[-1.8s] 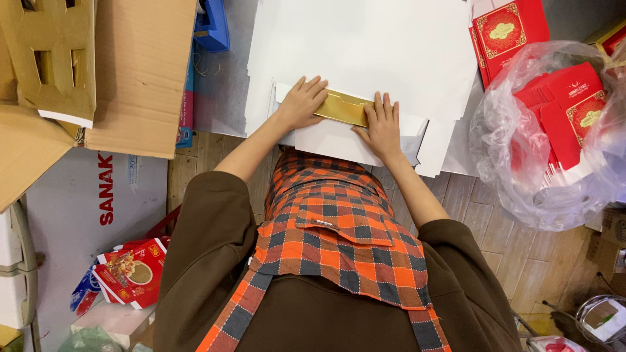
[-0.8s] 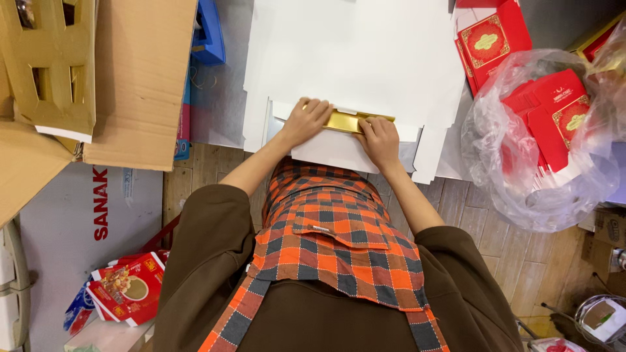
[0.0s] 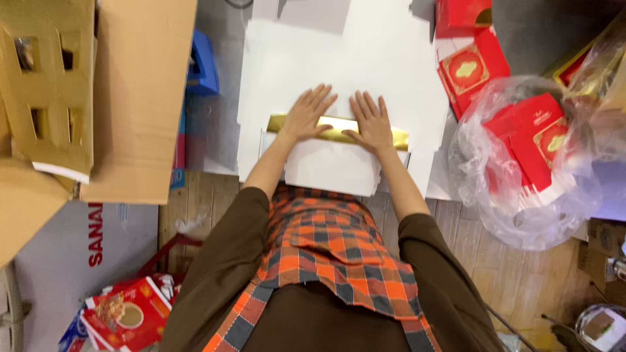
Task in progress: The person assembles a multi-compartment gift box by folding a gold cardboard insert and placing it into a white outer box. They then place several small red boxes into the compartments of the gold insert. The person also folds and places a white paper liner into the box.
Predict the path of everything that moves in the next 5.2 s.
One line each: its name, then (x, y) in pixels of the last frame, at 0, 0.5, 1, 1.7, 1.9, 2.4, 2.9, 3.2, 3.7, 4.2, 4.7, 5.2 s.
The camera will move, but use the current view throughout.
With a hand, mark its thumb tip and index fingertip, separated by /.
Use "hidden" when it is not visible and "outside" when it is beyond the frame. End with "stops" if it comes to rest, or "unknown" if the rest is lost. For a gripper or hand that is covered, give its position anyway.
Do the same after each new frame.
gold and white cardboard box blank: (340, 66) (341, 66) (347, 73) (332, 41) (362, 48) (474, 72) (340, 116) (354, 108) (352, 104) (340, 95) stops
left hand: (335, 128)/(336, 95) (298, 103)/(279, 84) (327, 132)/(331, 130) outside outside (288, 55)/(248, 18) (266, 114)/(272, 105) (284, 144)/(303, 124) (295, 151)/(296, 151) (306, 138)/(286, 112) (326, 161)/(326, 115) (325, 158)/(319, 134)
right hand: (341, 132)/(352, 98) (345, 125)/(356, 98) (383, 118)/(382, 102) (497, 92)/(547, 55) (537, 33)/outside (613, 7)/outside (391, 166)/(388, 143) (387, 177)/(375, 152) (395, 172)/(390, 164) (369, 144)/(401, 112) (349, 162)/(355, 118) (348, 158)/(355, 142)

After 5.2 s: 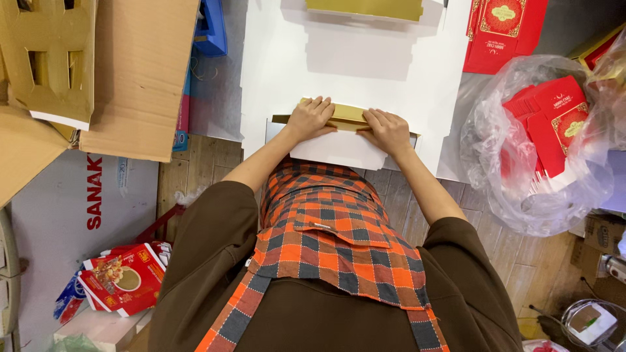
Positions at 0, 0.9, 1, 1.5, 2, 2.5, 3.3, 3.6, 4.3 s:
gold and white cardboard box blank: (357, 61) (353, 62) (350, 61) (353, 60) (351, 59) (351, 62) (457, 93) (375, 68) (350, 65)
left hand: (333, 131)/(329, 105) (329, 140)/(323, 123) (330, 136)/(324, 124) (325, 131)/(325, 123) (334, 116)/(339, 89) (330, 130)/(329, 119) (312, 68)/(315, 70) (307, 116)/(313, 111) (277, 115)/(292, 101)
right hand: (358, 132)/(367, 114) (356, 142)/(362, 127) (353, 136)/(357, 124) (354, 135)/(365, 127) (345, 122)/(354, 88) (395, 99)/(405, 78) (581, 137)/(584, 139) (406, 179)/(403, 159) (417, 140)/(398, 117)

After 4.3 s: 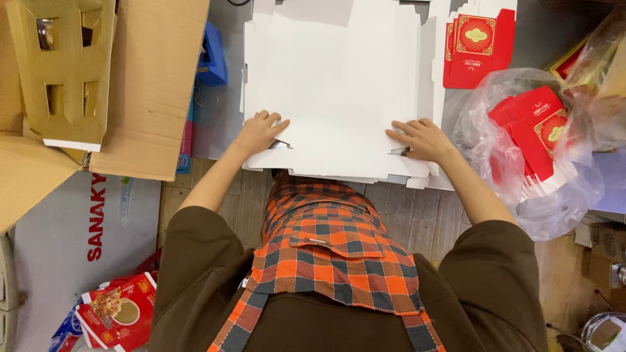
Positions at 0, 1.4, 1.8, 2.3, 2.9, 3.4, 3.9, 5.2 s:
gold and white cardboard box blank: (340, 86) (344, 67) (338, 69) (341, 58) (338, 62) (336, 72) (340, 77) (335, 79)
left hand: (275, 135)/(288, 121) (348, 114)/(353, 86) (338, 107)/(342, 91) (316, 117)/(316, 85) (325, 130)/(326, 94) (319, 125)/(318, 124) (316, 128)/(316, 128) (321, 143)/(317, 138)
right hand: (409, 152)/(389, 131) (470, 87)/(474, 72) (332, 117)/(337, 92) (353, 128)/(368, 93) (338, 133)/(350, 97) (346, 131)/(348, 123) (360, 131)/(353, 128) (353, 146)/(354, 140)

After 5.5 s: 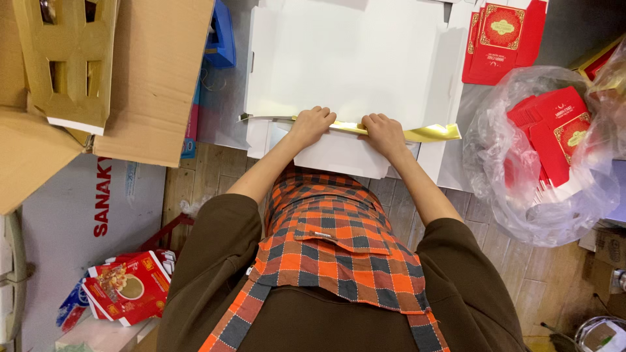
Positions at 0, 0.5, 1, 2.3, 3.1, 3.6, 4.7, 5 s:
gold and white cardboard box blank: (350, 64) (353, 59) (357, 68) (354, 51) (416, 50) (404, 35) (363, 103) (358, 91)
left hand: (329, 132)/(328, 121) (330, 132)/(329, 123) (324, 132)/(325, 129) (343, 108)/(339, 85) (347, 117)/(353, 106) outside (297, 140)/(299, 125) (284, 120)/(282, 117)
right hand: (359, 138)/(366, 126) (364, 141)/(370, 129) (410, 152)/(421, 143) (353, 110)/(363, 86) outside outside (398, 179)/(389, 163) (398, 180)/(395, 150)

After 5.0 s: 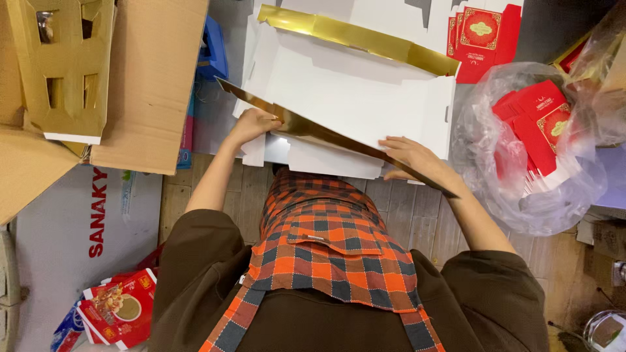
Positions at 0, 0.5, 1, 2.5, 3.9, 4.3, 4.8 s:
gold and white cardboard box blank: (347, 93) (346, 72) (345, 75) (343, 74) (339, 87) stops
left hand: (277, 126)/(275, 124) (295, 117)/(269, 105) (324, 135)/(327, 108) (326, 139)/(322, 107) (325, 147)/(318, 138) (325, 141)/(316, 131) (328, 123)/(322, 103)
right hand: (392, 176)/(387, 147) (384, 125)/(427, 119) (367, 121)/(364, 105) (339, 142)/(349, 108) (350, 148)/(355, 139) (345, 145)/(355, 130) (338, 126)/(347, 97)

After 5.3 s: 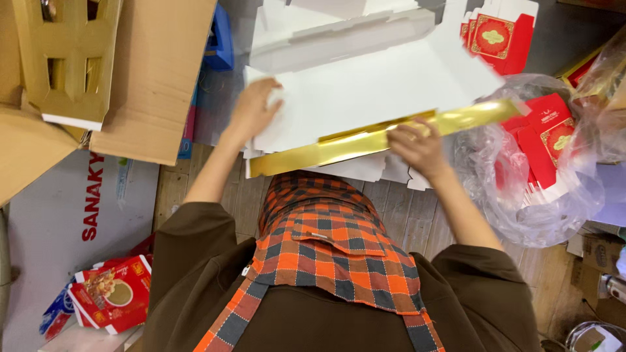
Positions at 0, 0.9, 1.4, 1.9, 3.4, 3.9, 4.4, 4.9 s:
gold and white cardboard box blank: (364, 96) (382, 97) (363, 92) (362, 88) (354, 78) (363, 78) (376, 74) (381, 51)
left hand: (282, 102)/(280, 87) (318, 71)/(329, 40) (292, 143)/(304, 124) (291, 146)/(293, 133) (318, 119)/(325, 105) (308, 128)/(298, 122) (332, 122)/(332, 117) (304, 78)/(301, 73)
right hand: (392, 142)/(394, 144) (401, 131)/(444, 124) (402, 124)/(407, 123) (413, 174)/(402, 158) (359, 118)/(360, 116) (375, 107)/(377, 109) (396, 107)/(399, 98) (425, 110)/(464, 85)

